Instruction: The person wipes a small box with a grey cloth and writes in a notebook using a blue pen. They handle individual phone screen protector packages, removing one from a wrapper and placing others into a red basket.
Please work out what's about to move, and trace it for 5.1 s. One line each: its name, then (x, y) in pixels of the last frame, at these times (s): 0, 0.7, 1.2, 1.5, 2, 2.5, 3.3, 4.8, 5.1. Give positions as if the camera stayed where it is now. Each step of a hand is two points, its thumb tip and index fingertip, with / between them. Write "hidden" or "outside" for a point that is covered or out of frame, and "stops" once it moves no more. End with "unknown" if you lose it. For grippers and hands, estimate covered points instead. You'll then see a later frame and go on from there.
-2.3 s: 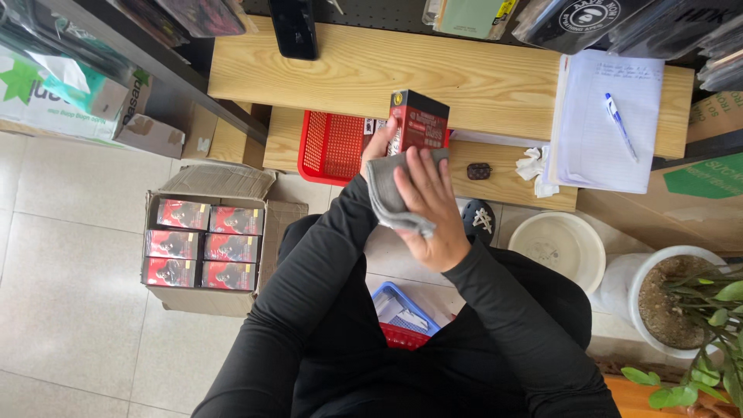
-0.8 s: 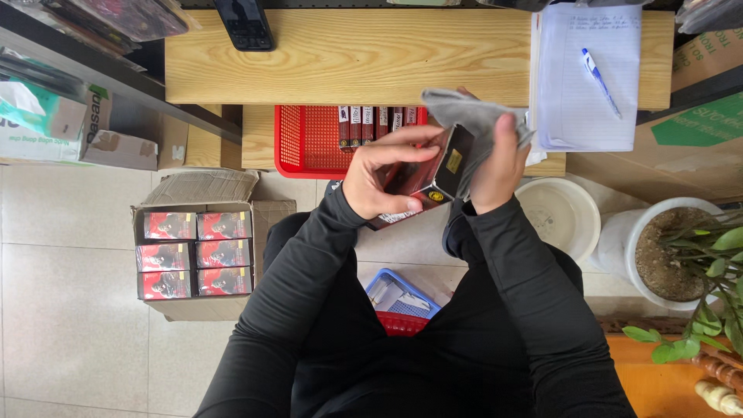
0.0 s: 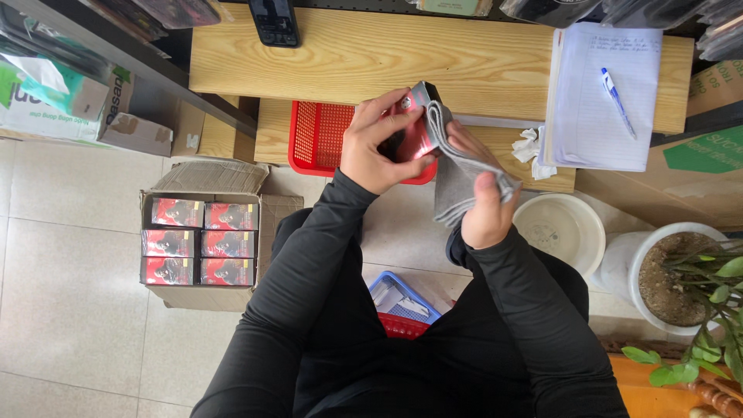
red and black gorilla box: (413, 128) (403, 156) (337, 100) (378, 116) (390, 108) (436, 123) (394, 112) (424, 154) (407, 147)
grey cloth: (461, 174) (426, 150) (434, 177) (433, 177) (437, 181) (441, 183) (435, 193) (515, 104) (505, 97)
left hand: (435, 162)/(421, 116) (399, 116)/(416, 91) (285, 91)/(309, 81) (334, 121)/(313, 94) (346, 120)/(313, 86) (427, 135)/(388, 88) (370, 94)/(372, 74) (375, 92)/(417, 92) (360, 94)/(397, 90)
right hand: (486, 181)/(454, 142) (413, 196)/(413, 140) (471, 169)/(441, 143) (469, 152)/(454, 119) (474, 159)/(452, 125) (470, 138)/(462, 132) (459, 145)/(459, 148) (584, 98)/(546, 87) (551, 88)/(522, 77)

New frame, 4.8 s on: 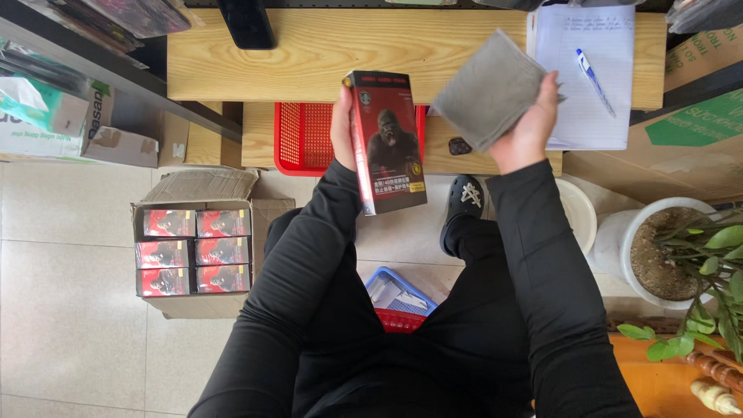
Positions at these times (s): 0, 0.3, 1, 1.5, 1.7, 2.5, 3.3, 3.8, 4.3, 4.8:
red and black gorilla box: (388, 142) (378, 138) (367, 122) (391, 92) (380, 75) (374, 56) (347, 222) stops
grey cloth: (492, 91) (483, 84) (467, 91) stops
lined notebook: (584, 77) (584, 77) (584, 77) (584, 77) (584, 77) (584, 77) (573, 96) (573, 160) (517, 302) (468, 296)
blue and white pen: (594, 81) (594, 81) (594, 81) (594, 81) (594, 81) (577, 83) (598, 165) (638, 247) (568, 412) (501, 379)
left hand: (347, 86)/(390, 83) (334, 90)/(371, 84) (319, 72)/(348, 67) (390, 117)/(352, 84) (393, 128)/(352, 92) (380, 119)/(359, 81) outside unknown
right hand: (557, 79)/(521, 71) (526, 71)/(497, 62) (423, 144)/(403, 144) (401, 143)/(407, 134) (389, 115)/(392, 110) (579, 113)/(594, 86) (567, 146)/(567, 135) (582, 236)/(600, 238) (526, 389)/(541, 388) (473, 386)/(465, 387)

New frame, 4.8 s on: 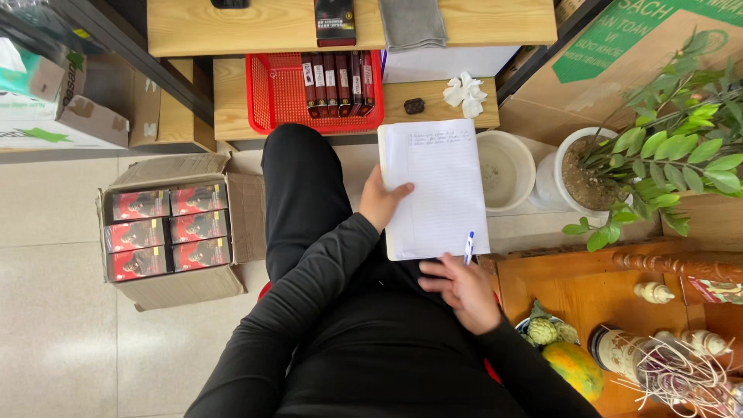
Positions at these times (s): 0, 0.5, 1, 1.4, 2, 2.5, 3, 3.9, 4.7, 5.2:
lined notebook: (433, 189) (429, 188) (418, 208) (434, 206) stops
blue and white pen: (469, 248) (534, 214) (485, 158) (472, 179) (458, 182) (459, 184) (460, 184) (467, 187) (474, 190) (473, 189)
left hand: (412, 188)/(398, 173) (409, 191)/(396, 180) (413, 206)/(403, 192) (419, 205)/(410, 191) stops
right hand: (448, 261)/(442, 268) (580, 214)/(527, 235) (495, 144)/(459, 167) (439, 175)/(442, 176) (436, 172)/(436, 181) (437, 172)/(438, 184) (438, 171)/(439, 183) (443, 173)/(443, 185) (450, 176)/(449, 188) (452, 175)/(451, 187)

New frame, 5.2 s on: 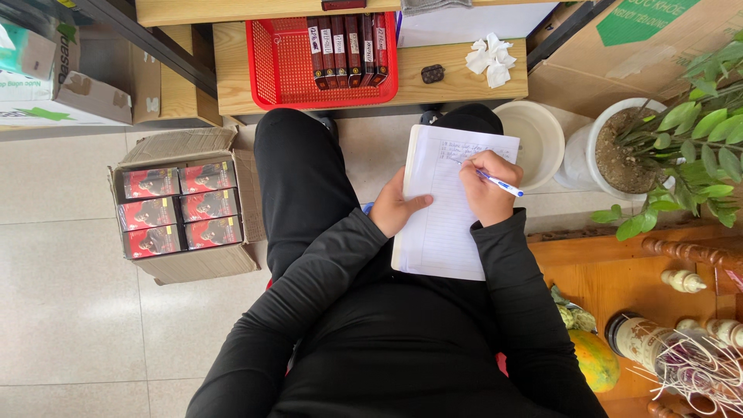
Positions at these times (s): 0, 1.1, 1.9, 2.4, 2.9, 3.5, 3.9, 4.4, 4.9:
blue and white pen: (496, 181) (502, 180) (516, 181) (513, 181) (512, 181) (520, 178) (522, 179) (519, 180) (530, 175)
right hand: (472, 164)/(471, 177) (475, 163)/(475, 177) (483, 166)/(481, 178) (484, 166)/(482, 178) (485, 165)/(485, 178) (488, 165)/(486, 178) (487, 167)/(487, 179) (488, 165)/(487, 180) (500, 163)/(493, 167)

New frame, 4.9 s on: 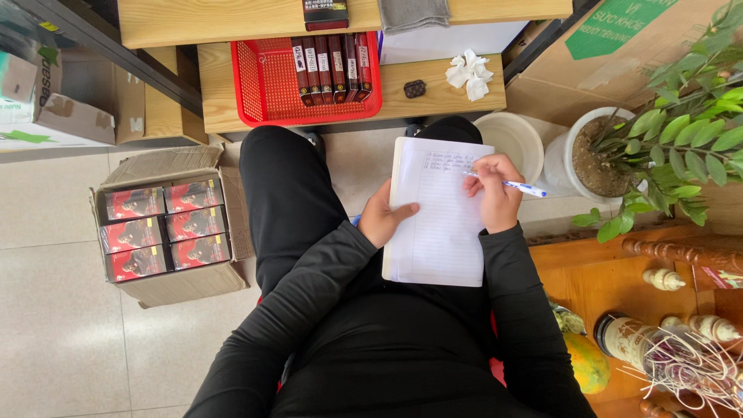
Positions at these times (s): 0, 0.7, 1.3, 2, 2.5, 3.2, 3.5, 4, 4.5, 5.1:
blue and white pen: (511, 183) (494, 186) (487, 188) (487, 187) (488, 188) (493, 186) (494, 186) (495, 185) (509, 187) (506, 186)
left hand: (424, 209)/(414, 192) (408, 205)/(401, 188) stops
right hand: (482, 174)/(476, 177) (462, 178)/(461, 178) (460, 173)/(462, 186) (460, 174)/(464, 186) (461, 174)/(464, 187) (464, 173)/(467, 187) (465, 172)/(468, 186) (469, 172)/(470, 186) stops

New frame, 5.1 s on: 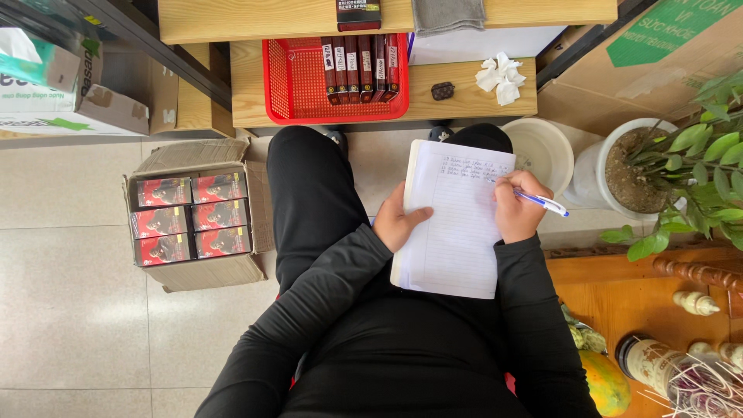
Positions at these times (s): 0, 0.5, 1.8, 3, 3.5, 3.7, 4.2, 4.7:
right hand: (501, 183)/(500, 198) (502, 184)/(502, 196) (501, 185)/(502, 202) (506, 186)/(507, 201) (513, 188)/(511, 198) stops

